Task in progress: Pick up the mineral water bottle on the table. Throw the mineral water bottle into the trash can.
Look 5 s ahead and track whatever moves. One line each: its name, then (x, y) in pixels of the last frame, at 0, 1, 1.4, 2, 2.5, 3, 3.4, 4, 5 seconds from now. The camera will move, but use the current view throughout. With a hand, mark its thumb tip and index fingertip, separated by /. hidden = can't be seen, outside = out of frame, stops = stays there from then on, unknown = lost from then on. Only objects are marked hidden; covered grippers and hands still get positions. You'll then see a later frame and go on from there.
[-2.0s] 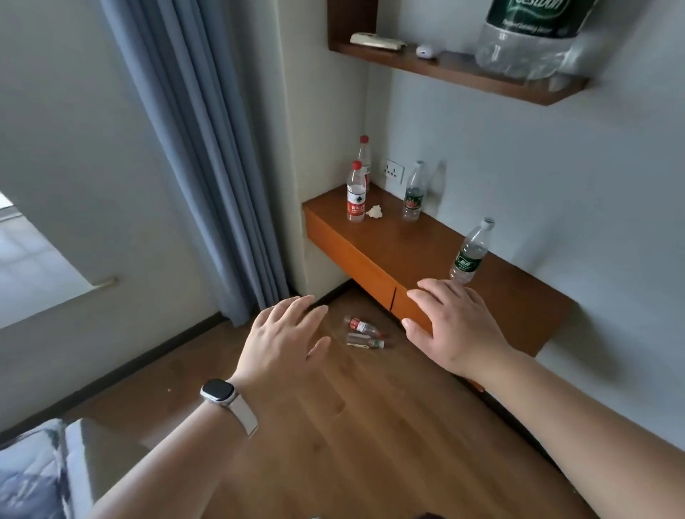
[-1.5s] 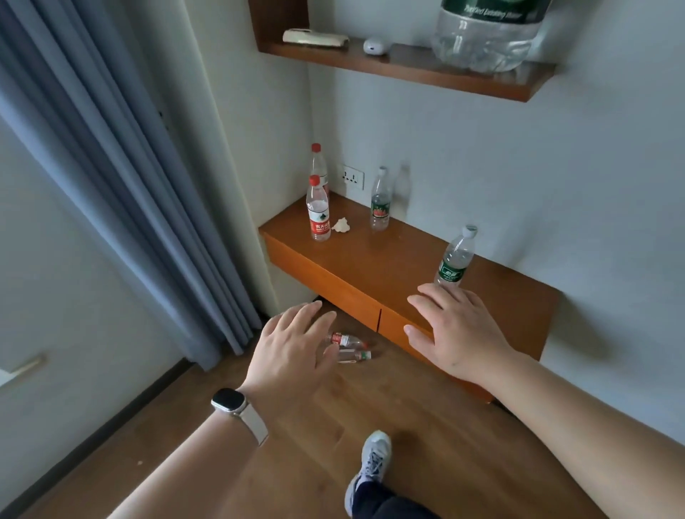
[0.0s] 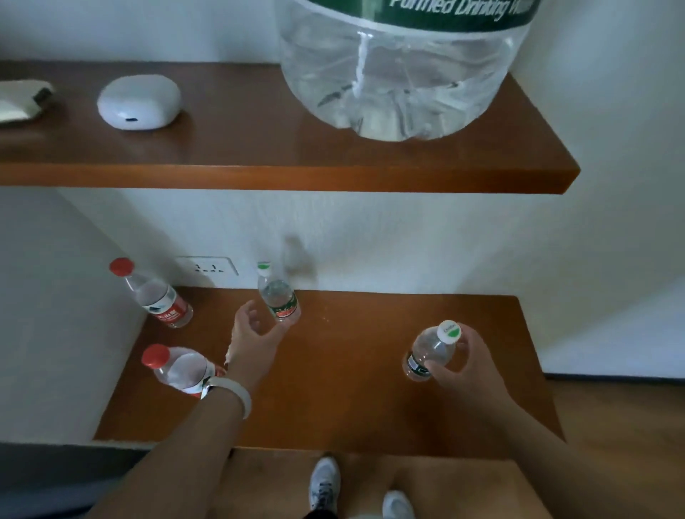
white-capped water bottle with green and red label: (279, 296) (347, 310) (458, 345) outside outside outside outside outside outside
white-capped water bottle with dark green label: (429, 352) (458, 378) (578, 431) outside outside outside outside outside hidden
left hand: (291, 319)/(254, 301) (362, 315)/(351, 294) (486, 360)/(474, 323) outside outside outside outside outside outside
right hand: (425, 368)/(449, 330) (441, 380)/(475, 360) (570, 432)/(609, 414) outside outside outside outside unknown

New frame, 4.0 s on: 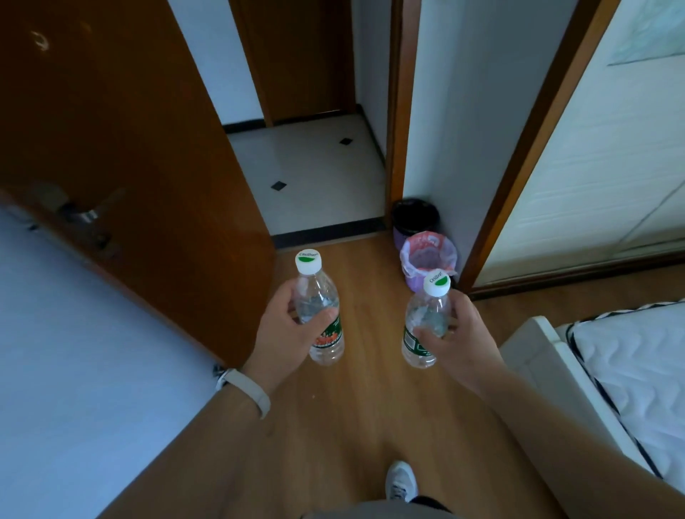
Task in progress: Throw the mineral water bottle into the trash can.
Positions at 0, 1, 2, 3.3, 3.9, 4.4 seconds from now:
white-capped water bottle with green and red label: (319, 310) (311, 155) (364, 111) (407, 176) (405, 209) (412, 180)
white-capped water bottle with dark green label: (426, 321) (365, 163) (406, 128) (422, 183) (415, 217) (418, 187)
left hand: (335, 311)/(319, 283) (317, 154)/(312, 139) (368, 111)/(367, 103) (408, 179)/(410, 175) (405, 213)/(407, 209) (405, 184)/(412, 181)
right hand: (410, 333)/(433, 294) (354, 165)/(374, 146) (400, 125)/(417, 119) (416, 181)/(431, 184) (409, 218)/(423, 218) (419, 190)/(427, 194)

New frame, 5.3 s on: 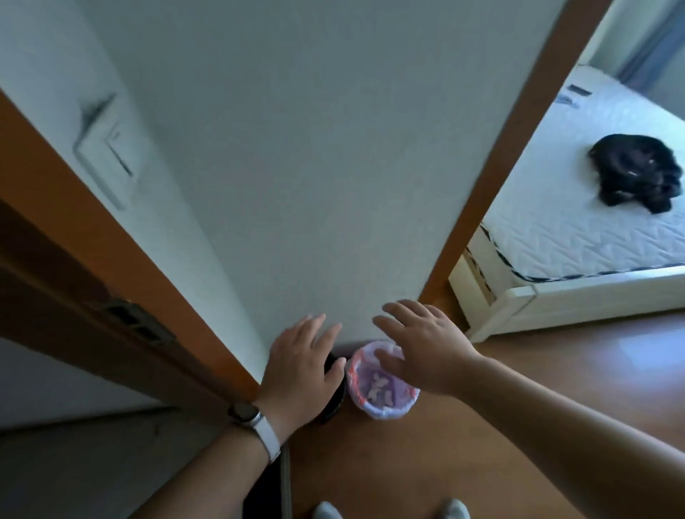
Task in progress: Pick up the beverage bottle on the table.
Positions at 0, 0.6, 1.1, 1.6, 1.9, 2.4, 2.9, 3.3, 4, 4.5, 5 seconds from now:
left hand: (338, 360)/(332, 330) (637, 379)/(615, 336) outside outside outside outside outside outside outside outside outside
right hand: (376, 354)/(373, 319) outside outside outside outside outside outside outside outside outside outside

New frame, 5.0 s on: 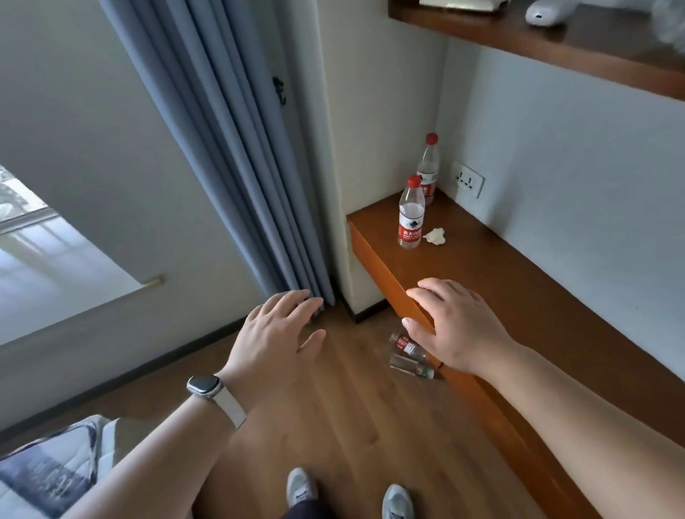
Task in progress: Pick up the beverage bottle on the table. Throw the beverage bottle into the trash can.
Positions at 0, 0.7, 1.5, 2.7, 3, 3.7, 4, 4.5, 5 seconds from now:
red-capped bottle with red and white label: (428, 169) (428, 169) (428, 169) (430, 166) (440, 177) (474, 228) (537, 326) outside outside
red-capped bottle with red and white label: (411, 214) (411, 214) (411, 214) (414, 207) (423, 208) (466, 280) (517, 419) outside outside
left hand: (320, 331)/(314, 304) (266, 226)/(276, 214) (340, 193)/(349, 181) (435, 161)/(435, 146) (444, 168)/(448, 154) (474, 219)/(493, 203) (536, 328)/(573, 307) outside unknown
right hand: (407, 317)/(409, 292) (328, 231)/(346, 220) (375, 208)/(396, 200) (407, 195)/(421, 192) (415, 194)/(437, 190) (456, 259)/(488, 264) (505, 382)/(545, 414) outside unknown

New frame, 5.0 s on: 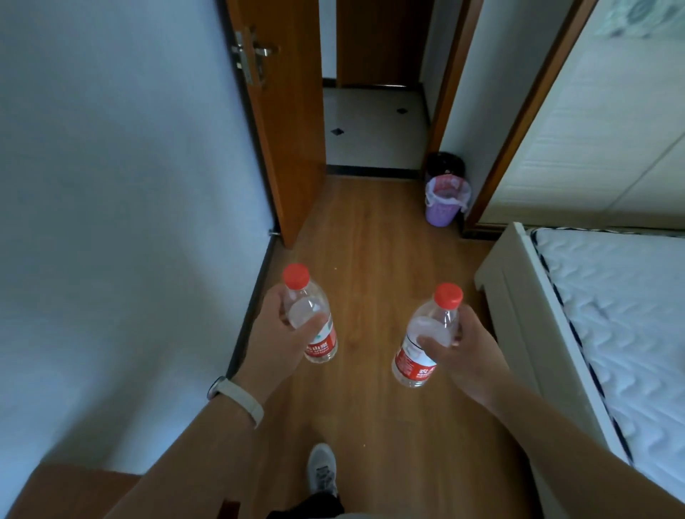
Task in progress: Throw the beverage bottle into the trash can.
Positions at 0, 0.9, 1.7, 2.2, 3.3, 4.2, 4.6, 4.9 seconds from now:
red-capped bottle with red and white label: (310, 316) (379, 167) (404, 99) (384, 59) (444, 37) (456, 47) (457, 75) (455, 104)
red-capped bottle with red and white label: (426, 337) (446, 186) (458, 107) (434, 74) (476, 54) (476, 61) (465, 88) (464, 116)
left hand: (326, 313)/(307, 292) (384, 172)/(374, 163) (408, 106)/(401, 100) (390, 67)/(386, 59) (446, 46)/(448, 35) (457, 53)/(462, 49) (457, 79)/(461, 77) (455, 107)/(458, 105)
right hand: (419, 340)/(432, 318) (441, 187)/(454, 178) (452, 105)/(463, 99) (430, 73)/(443, 68) (473, 54)/(483, 51) (472, 61)/(484, 65) (462, 88)/(471, 92) (461, 115)/(471, 119)

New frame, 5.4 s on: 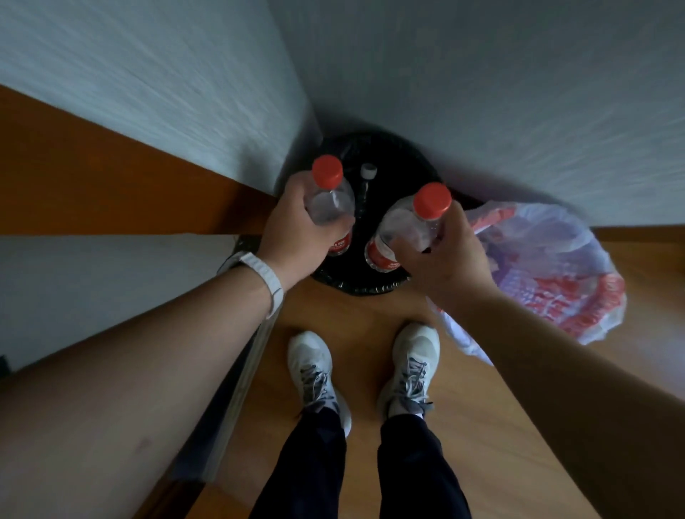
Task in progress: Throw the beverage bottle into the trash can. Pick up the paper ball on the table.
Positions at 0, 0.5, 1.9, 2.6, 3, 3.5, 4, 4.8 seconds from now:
red-capped bottle with red and white label: (405, 229) (363, 209) hidden hidden hidden hidden hidden hidden
left hand: (354, 217)/(330, 182) (333, 228)/(325, 193) unknown
right hand: (394, 241)/(422, 207) (399, 253)/(421, 215) unknown

